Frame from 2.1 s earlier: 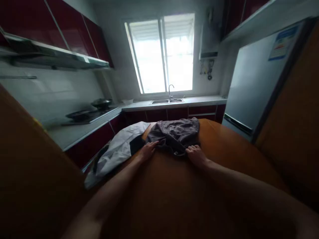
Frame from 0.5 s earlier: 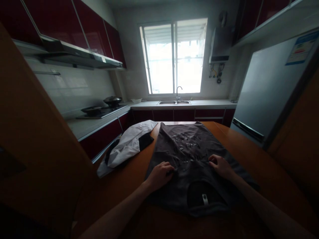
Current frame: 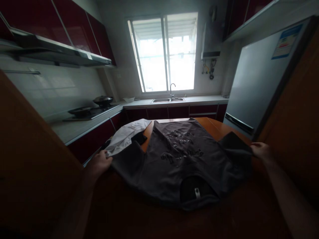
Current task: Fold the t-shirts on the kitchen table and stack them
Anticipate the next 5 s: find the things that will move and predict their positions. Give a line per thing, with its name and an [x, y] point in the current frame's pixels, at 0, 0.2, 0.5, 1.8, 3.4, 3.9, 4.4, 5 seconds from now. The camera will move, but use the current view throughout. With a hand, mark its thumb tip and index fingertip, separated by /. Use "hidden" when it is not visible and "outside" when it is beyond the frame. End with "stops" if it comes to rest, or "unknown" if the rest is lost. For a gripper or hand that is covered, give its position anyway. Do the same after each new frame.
dark gray t-shirt with black lettering: [182, 155] [185, 155] [185, 155] [185, 155] [183, 162] [184, 163] [184, 169] [183, 167]

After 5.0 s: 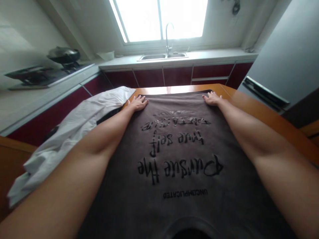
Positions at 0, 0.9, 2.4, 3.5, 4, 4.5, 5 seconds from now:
dark gray t-shirt with black lettering: [178, 158] [179, 181] [179, 181] [182, 203] [182, 210] [182, 210] [173, 233]
left hand: [150, 102]/[147, 97] outside/[175, 213] outside outside outside outside unknown
right hand: [202, 96]/[207, 92] [213, 236]/[203, 195] outside/[235, 224] outside outside outside outside

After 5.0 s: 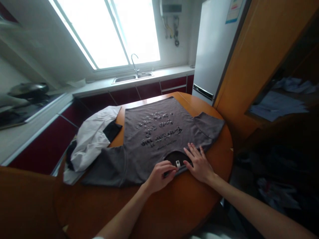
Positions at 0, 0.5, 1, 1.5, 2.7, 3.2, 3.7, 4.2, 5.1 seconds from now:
left hand: [176, 172]/[180, 172] [175, 172]/[178, 175] [177, 174]/[182, 163] [168, 163]/[169, 151] [170, 165]/[166, 152] unknown
right hand: [185, 162]/[184, 149] [186, 161]/[185, 148] [189, 161]/[184, 149] [190, 150]/[188, 141] [204, 135]/[207, 129] [204, 136]/[207, 129] [175, 138]/[172, 129] [157, 151]/[156, 143] [159, 153]/[157, 145]

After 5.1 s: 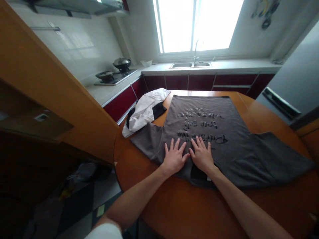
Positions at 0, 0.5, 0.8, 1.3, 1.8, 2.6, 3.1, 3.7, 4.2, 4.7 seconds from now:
left hand: [189, 155]/[186, 143] [188, 156]/[185, 143] [172, 142]/[168, 132] [134, 139]/[129, 140] [136, 134]/[135, 133] [171, 133]/[176, 131] [163, 129]/[165, 127] [166, 130]/[170, 128] [171, 136]/[174, 130] [180, 124]/[178, 124]
right hand: [191, 149]/[191, 140] [191, 149]/[192, 140] [191, 149]/[192, 140] [191, 149]/[191, 140] [191, 149]/[192, 140] [191, 149]/[191, 140] [188, 152]/[187, 149] [190, 148]/[185, 143] [186, 149]/[183, 144] [188, 148]/[184, 147]

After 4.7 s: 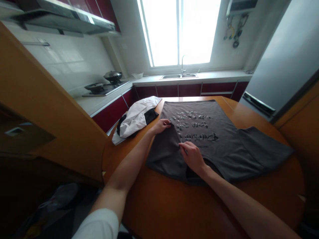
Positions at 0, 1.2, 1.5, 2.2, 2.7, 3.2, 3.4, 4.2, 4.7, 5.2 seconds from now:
left hand: [172, 126]/[171, 126] [171, 145]/[174, 137] [173, 146]/[175, 137] [163, 135]/[165, 130] [159, 132]/[161, 128] [169, 141]/[174, 138] [170, 144]/[174, 140] [167, 139]/[170, 136] [168, 139]/[171, 138] [168, 139]/[169, 132]
right hand: [182, 146]/[177, 146] [163, 188]/[159, 167] [161, 193]/[157, 172] [170, 162]/[172, 149] [176, 155]/[179, 147] [165, 176]/[159, 167] [159, 200]/[155, 179] [165, 170]/[162, 168] [159, 197]/[156, 173] [167, 165]/[164, 154]

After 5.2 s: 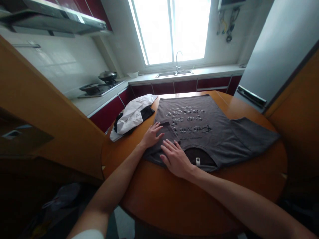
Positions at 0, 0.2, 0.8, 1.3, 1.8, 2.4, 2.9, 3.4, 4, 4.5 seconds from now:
right hand: [162, 156]/[160, 147] [168, 150]/[171, 140] [168, 149]/[171, 141] stops

